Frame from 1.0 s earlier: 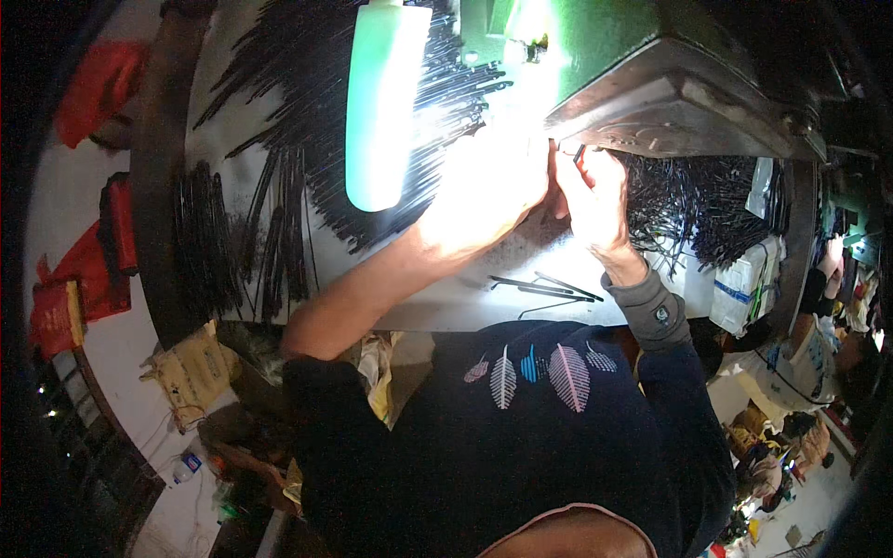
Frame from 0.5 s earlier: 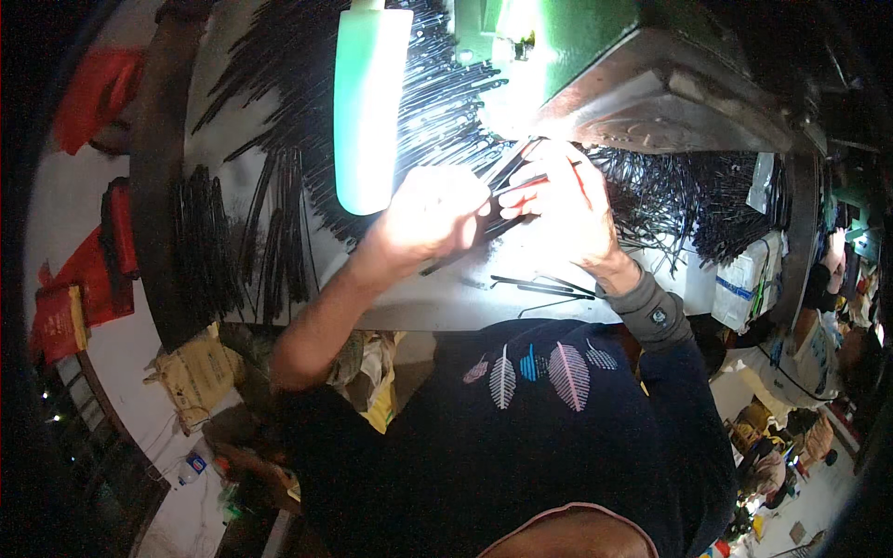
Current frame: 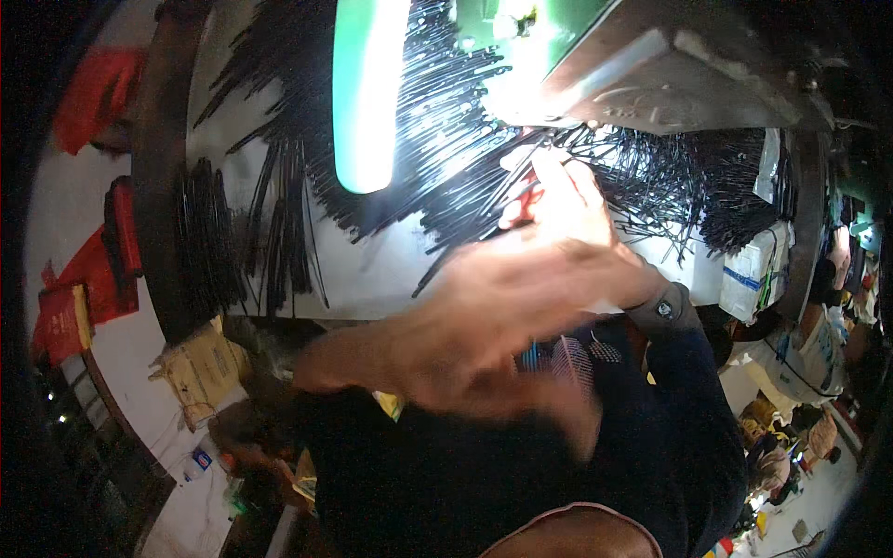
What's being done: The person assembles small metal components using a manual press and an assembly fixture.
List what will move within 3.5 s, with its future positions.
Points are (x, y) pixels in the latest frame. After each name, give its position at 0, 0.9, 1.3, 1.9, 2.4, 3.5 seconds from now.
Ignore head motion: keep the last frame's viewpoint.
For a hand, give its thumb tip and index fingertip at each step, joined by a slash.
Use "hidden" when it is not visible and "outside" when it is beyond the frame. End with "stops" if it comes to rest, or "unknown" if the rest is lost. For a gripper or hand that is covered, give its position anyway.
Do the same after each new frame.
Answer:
small bunch of thin black metal rods: (477, 227) (492, 245) (526, 275) (610, 255) (584, 227) (524, 95)
left hand: (545, 388)/(608, 280) (478, 543)/(746, 452) outside/(776, 482) (695, 444)/(709, 363) (558, 317)/(567, 305) (490, 92)/(496, 82)
right hand: (525, 190)/(507, 167) (553, 188)/(519, 196) (594, 215)/(571, 229) (667, 235)/(643, 230) (664, 200)/(636, 192) (580, 120)/(590, 99)

